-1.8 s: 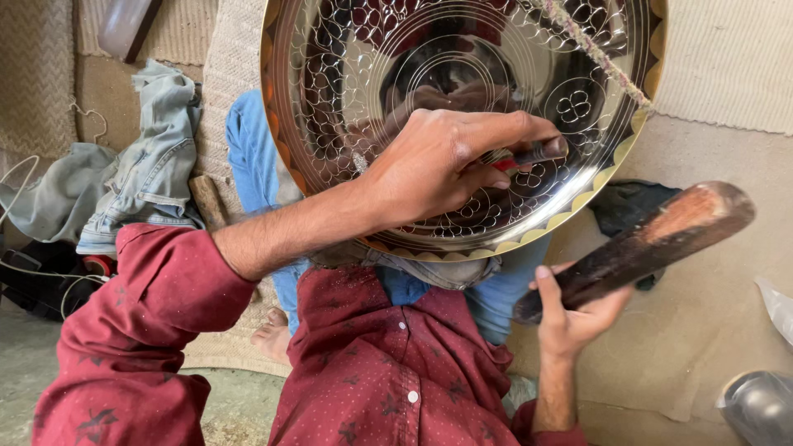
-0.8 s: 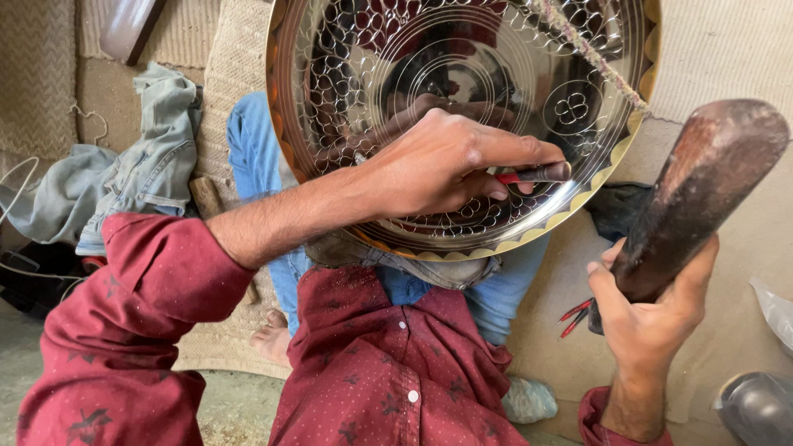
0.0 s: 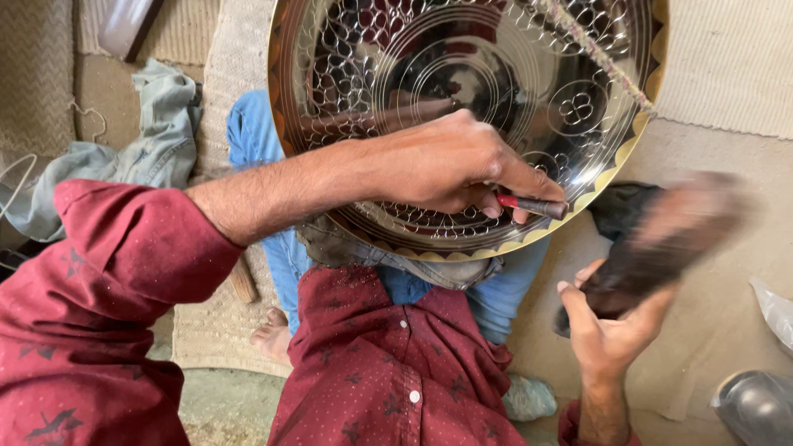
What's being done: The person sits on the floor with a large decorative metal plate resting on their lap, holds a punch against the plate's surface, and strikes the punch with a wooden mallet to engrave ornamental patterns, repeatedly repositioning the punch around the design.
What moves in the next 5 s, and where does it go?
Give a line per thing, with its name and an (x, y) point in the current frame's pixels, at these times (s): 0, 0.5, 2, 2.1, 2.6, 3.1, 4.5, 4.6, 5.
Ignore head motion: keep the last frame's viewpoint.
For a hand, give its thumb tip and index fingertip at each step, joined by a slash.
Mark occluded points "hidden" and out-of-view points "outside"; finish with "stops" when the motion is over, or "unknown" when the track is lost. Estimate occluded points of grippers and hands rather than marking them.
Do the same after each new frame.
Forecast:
red-banded metal punch: (523, 203) (517, 218) (537, 199) (536, 207) (528, 193) (490, 149) (521, 199) (526, 211) (513, 241)
dark wooden mallet: (650, 254) (605, 258) (623, 248) (634, 259) (638, 231) (653, 139) (611, 235) (662, 256) (647, 320)
left hand: (491, 211)/(569, 193) (488, 223)/(563, 216) (509, 205)/(592, 185) (502, 216)/(586, 205) (506, 201)/(577, 182) (465, 165)/(499, 114) (500, 205)/(571, 186) (497, 216)/(571, 201) (484, 239)/(548, 263)
right hand: (570, 274)/(653, 239) (550, 286)/(623, 255) (565, 280)/(642, 253) (560, 284)/(630, 268) (578, 266)/(665, 233) (641, 236)/(666, 155) (597, 280)/(670, 253) (571, 285)/(645, 253) (556, 288)/(630, 297)

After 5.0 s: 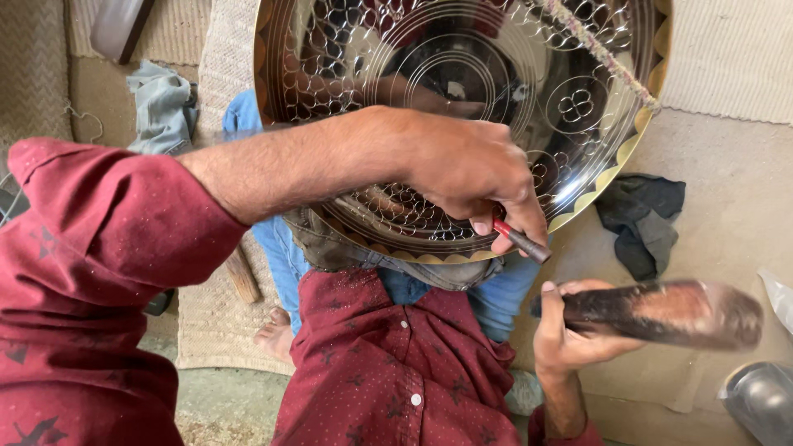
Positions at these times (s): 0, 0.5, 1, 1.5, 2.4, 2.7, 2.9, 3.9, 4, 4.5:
red-banded metal punch: (515, 237) (516, 231) (516, 216) (507, 164) (421, 144) (428, 146) (455, 143) (484, 157) (476, 152) (439, 152)
dark wooden mallet: (650, 312) (620, 307) (619, 276) (615, 156) (544, 111) (669, 83) (632, 92) (612, 149) (598, 136) (552, 136)
left hand: (486, 235)/(551, 258) (488, 235)/(546, 253) (486, 222)/(558, 219) (487, 167)/(529, 132) (442, 157)/(416, 126) (443, 158)/(424, 124) (452, 159)/(459, 116) (448, 170)/(503, 132) (448, 170)/(487, 123) (446, 161)/(440, 123)
right hand: (559, 282)/(634, 290) (547, 284)/(627, 296) (553, 275)/(650, 280) (601, 228)/(673, 146) (649, 187)/(604, 86) (679, 183)/(670, 66) (659, 192)/(666, 86) (616, 226)/(679, 142) (624, 219)/(646, 136) (640, 206)/(621, 113)

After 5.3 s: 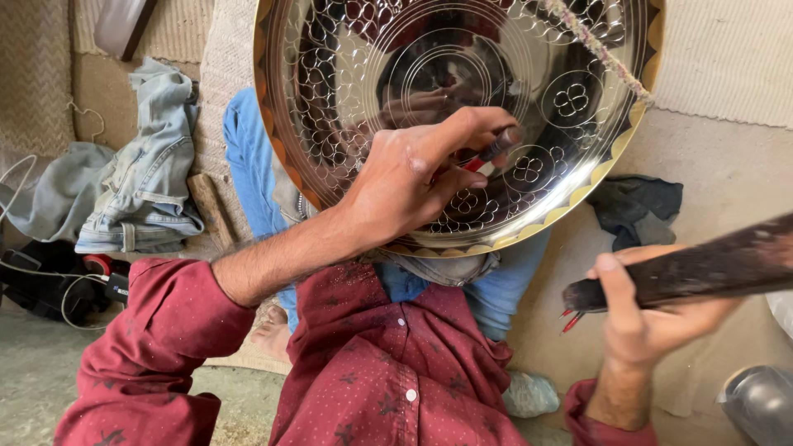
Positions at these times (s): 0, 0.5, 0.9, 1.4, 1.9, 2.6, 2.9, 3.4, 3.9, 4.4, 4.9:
red-banded metal punch: (484, 155) (513, 181) (512, 230) (515, 198) (510, 184) (485, 157) (513, 186) (509, 190) (507, 187) (501, 185) (500, 163)
dark wooden mallet: (688, 273) (639, 211) (570, 270) (631, 266) (595, 215) (615, 159) (685, 232) (671, 231) (685, 232) (666, 208) (634, 238)
left hand: (484, 173)/(506, 113) (489, 200)/(545, 155) (483, 233)/(554, 236) (486, 208)/(565, 181) (485, 196)/(540, 161) (480, 167)/(507, 123) (478, 195)/(550, 161) (481, 199)/(545, 171) (489, 198)/(547, 161) (484, 199)/(536, 160) (485, 187)/(526, 134)
right hand: (616, 261)/(726, 245) (596, 266)/(664, 223) (542, 297)/(599, 283) (560, 281)/(661, 275) (587, 265)/(651, 214) (612, 229)/(664, 156) (601, 277)/(711, 248) (583, 273)/(654, 237) (590, 268)/(686, 228) (592, 261)/(680, 207) (533, 258)/(602, 237)

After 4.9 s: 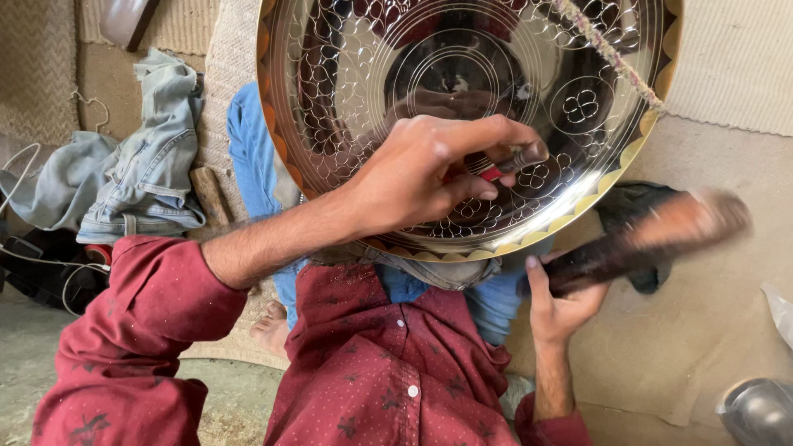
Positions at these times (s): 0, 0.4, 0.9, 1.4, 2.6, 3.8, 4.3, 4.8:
red-banded metal punch: (506, 166) (509, 196) (496, 179) (457, 160) (514, 210) (479, 172) (505, 203) (504, 259)
dark wooden mallet: (638, 245) (676, 293) (604, 201) (628, 94) (597, 230) (731, 132) (603, 220) (601, 297)
left hand: (489, 189)/(533, 138) (488, 214)/(551, 170) (479, 193)/(523, 143) (453, 173)/(459, 129) (493, 224)/(555, 195) (470, 193)/(485, 138) (488, 223)/(543, 177) (479, 269)/(548, 269)
right hand: (535, 262)/(605, 242) (581, 289)/(684, 280) (617, 258)/(674, 210) (645, 197)/(655, 94) (580, 282)/(656, 229) (630, 225)/(671, 158) (594, 281)/(664, 212) (561, 302)/(607, 294)

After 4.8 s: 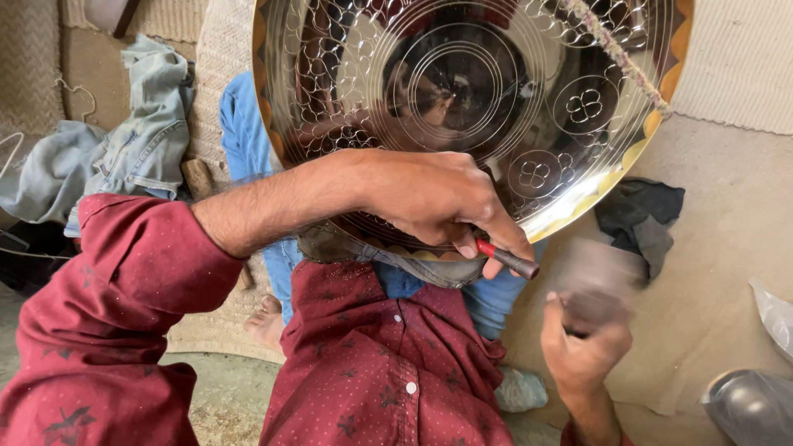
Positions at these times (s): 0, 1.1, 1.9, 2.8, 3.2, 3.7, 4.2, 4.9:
red-banded metal punch: (501, 255) (438, 168) (500, 206) (466, 173) (441, 169) (469, 172) (505, 212) (494, 273)
dark wooden mallet: (595, 291) (587, 94) (617, 281) (602, 170) (566, 156) (731, 242) (611, 224) (599, 361)
left hand: (476, 265)/(545, 265) (442, 189)/(431, 145) (481, 228)/(537, 180) (457, 193)/(478, 130) (454, 182)/(442, 135) (467, 201)/(471, 137) (490, 230)/(547, 183) (457, 259)/(535, 287)
right hand: (555, 296)/(601, 289) (647, 181)/(626, 80) (550, 324)/(620, 283) (623, 247)/(655, 152) (649, 221)/(614, 124) (656, 252)/(685, 244) (591, 289)/(641, 229) (550, 306)/(590, 318)

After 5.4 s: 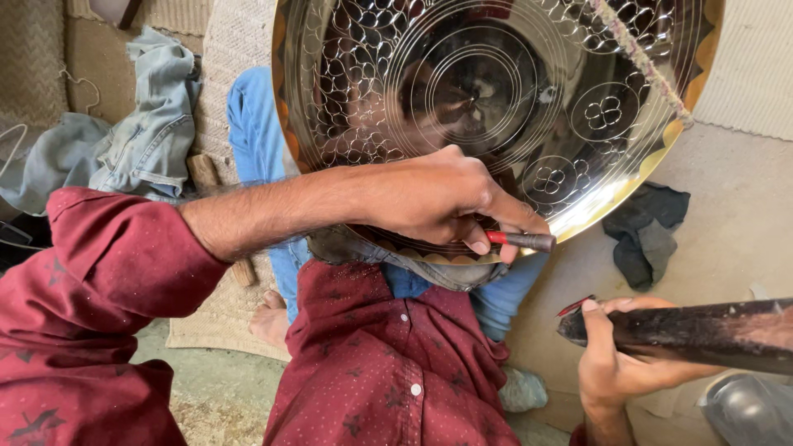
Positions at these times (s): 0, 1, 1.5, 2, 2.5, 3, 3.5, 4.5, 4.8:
red-banded metal punch: (513, 239) (458, 178) (493, 201) (508, 218) (502, 252) (484, 273) (489, 258) (489, 244) (485, 253)
dark wooden mallet: (688, 332) (597, 155) (618, 206) (623, 250) (611, 295) (552, 311) (600, 315) (579, 294) (656, 350)
left hand: (481, 247)/(557, 234) (458, 204)/(463, 147) (478, 224)/(519, 172) (487, 241)/(542, 195) (479, 273)/(553, 258) (455, 279)/(522, 294) (465, 268)/(538, 274) (463, 265)/(532, 247) (458, 270)/(531, 260)
right hand: (599, 306)/(730, 331) (654, 246)/(632, 155) (633, 273)/(675, 200) (586, 304)/(661, 245) (538, 316)/(596, 299) (539, 318)/(585, 320) (541, 321)/(628, 334) (529, 317)/(601, 299) (550, 327)/(656, 344)

